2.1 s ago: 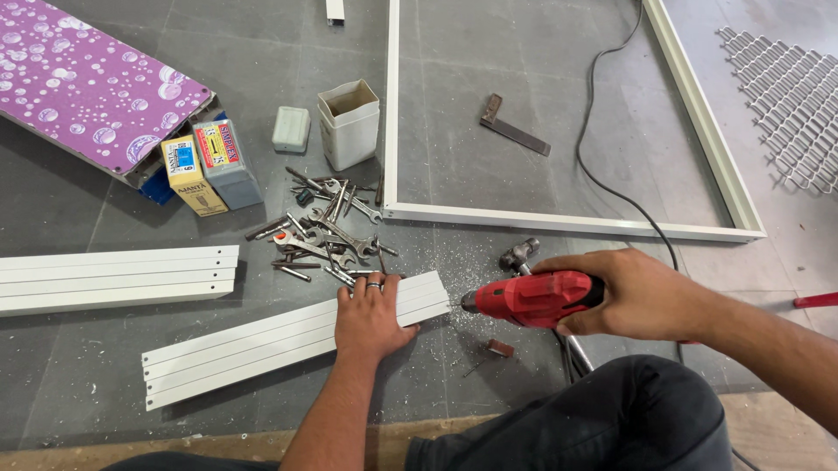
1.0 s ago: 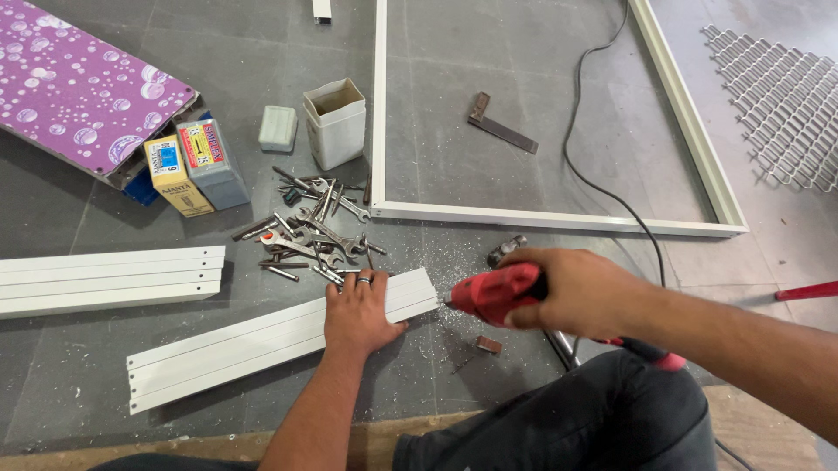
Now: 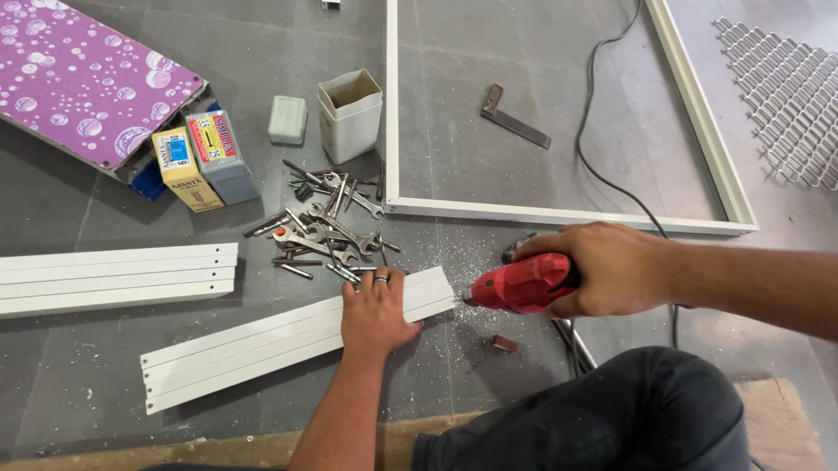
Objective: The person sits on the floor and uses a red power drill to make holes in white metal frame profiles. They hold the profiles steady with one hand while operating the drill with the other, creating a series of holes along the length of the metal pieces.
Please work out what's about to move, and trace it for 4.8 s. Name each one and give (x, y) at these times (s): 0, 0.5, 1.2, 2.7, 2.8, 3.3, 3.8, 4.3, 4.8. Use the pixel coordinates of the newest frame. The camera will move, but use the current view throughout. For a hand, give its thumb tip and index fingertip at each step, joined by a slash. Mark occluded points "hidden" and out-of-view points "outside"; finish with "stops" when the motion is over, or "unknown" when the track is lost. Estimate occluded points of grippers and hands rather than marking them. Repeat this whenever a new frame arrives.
right hand: (547, 322)/(512, 255) (558, 311)/(508, 256) (566, 318)/(513, 266) (566, 322)/(504, 278) (567, 323)/(503, 279) (566, 322)/(500, 280) (561, 321)/(499, 280) (565, 312)/(492, 280) (566, 307)/(492, 280)

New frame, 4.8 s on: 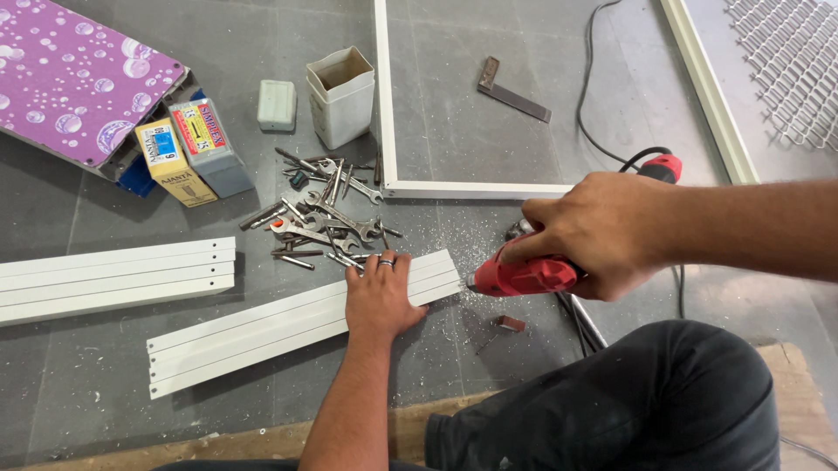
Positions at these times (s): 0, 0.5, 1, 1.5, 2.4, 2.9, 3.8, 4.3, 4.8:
red power drill: (537, 271) (534, 274) (534, 271) (529, 265) (535, 268) (535, 271) (521, 261) stops
right hand: (571, 287)/(494, 262) (563, 286)/(492, 271) (570, 277)/(492, 271) (558, 277)/(490, 261) (564, 303)/(514, 239) (578, 286)/(514, 261) (554, 275)/(487, 249) (561, 284)/(497, 251) (563, 278)/(487, 256)

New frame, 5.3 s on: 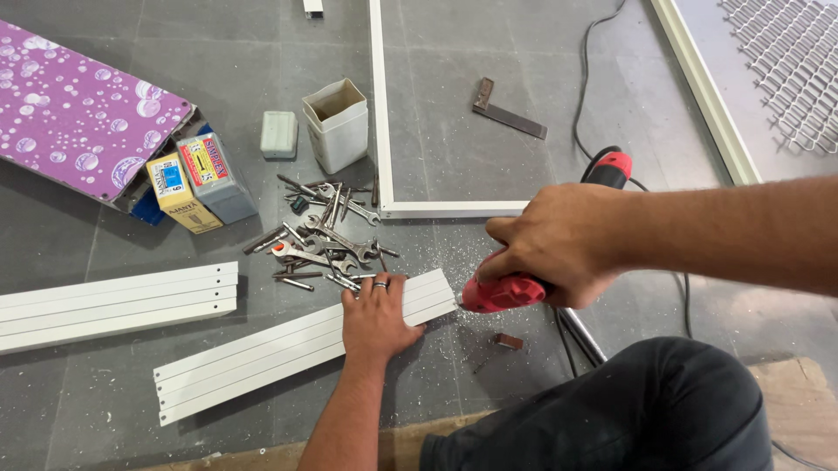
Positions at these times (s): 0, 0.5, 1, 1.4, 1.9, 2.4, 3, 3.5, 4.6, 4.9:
red power drill: (511, 289) (508, 294) (507, 289) (519, 292) (533, 284) (506, 306) (588, 289) (605, 277) (554, 285) (537, 286)
left hand: (421, 331)/(398, 277) (422, 332)/(399, 280) (424, 333)/(398, 278) (424, 335)/(397, 281) (420, 333)/(395, 279) (419, 337)/(400, 274) (420, 337)/(396, 281) (420, 336)/(397, 283) (422, 343)/(388, 289) (421, 343)/(387, 291)
right hand: (552, 295)/(480, 279) (538, 295)/(489, 282) (532, 308)/(528, 286) (531, 314)/(541, 288) (558, 323)/(516, 261) (552, 315)/(477, 300) (607, 328)/(586, 263) (618, 306)/(603, 259) (575, 317)/(551, 257) (555, 319)/(530, 257)

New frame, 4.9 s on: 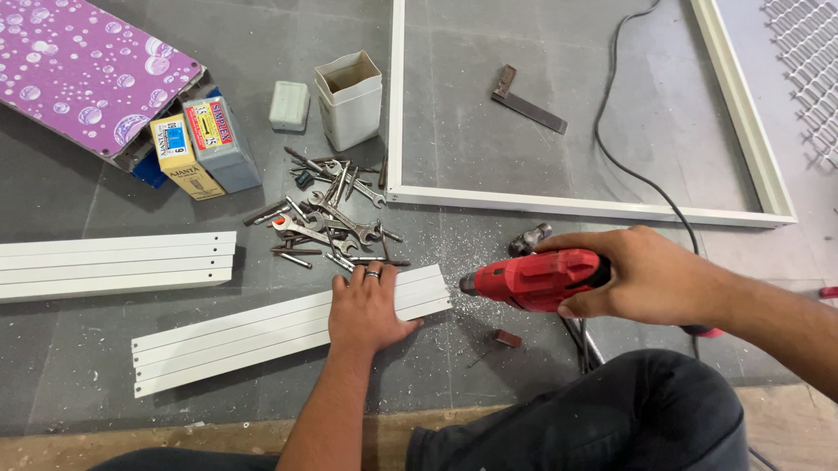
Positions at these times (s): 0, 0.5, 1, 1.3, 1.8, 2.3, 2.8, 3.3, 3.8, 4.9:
red power drill: (542, 280) (541, 282) (490, 272) (508, 276) (515, 287) (518, 289) (516, 292) (507, 288) (511, 289) (511, 303)
left hand: (418, 329)/(387, 274) (419, 329)/(390, 273) (416, 329)/(390, 274) (415, 326)/(390, 274) (417, 325)/(393, 271) (419, 328)/(397, 271) (419, 327)/(397, 271) (422, 324)/(399, 269) (420, 322)/(397, 271) (425, 322)/(407, 266)
right hand: (558, 315)/(537, 249) (556, 317)/(534, 252) (509, 307)/(494, 257) (526, 313)/(501, 251) (554, 322)/(495, 260) (552, 322)/(495, 262) (555, 326)/(494, 265) (543, 322)/(492, 258) (540, 340)/(507, 265) (548, 334)/(493, 273)

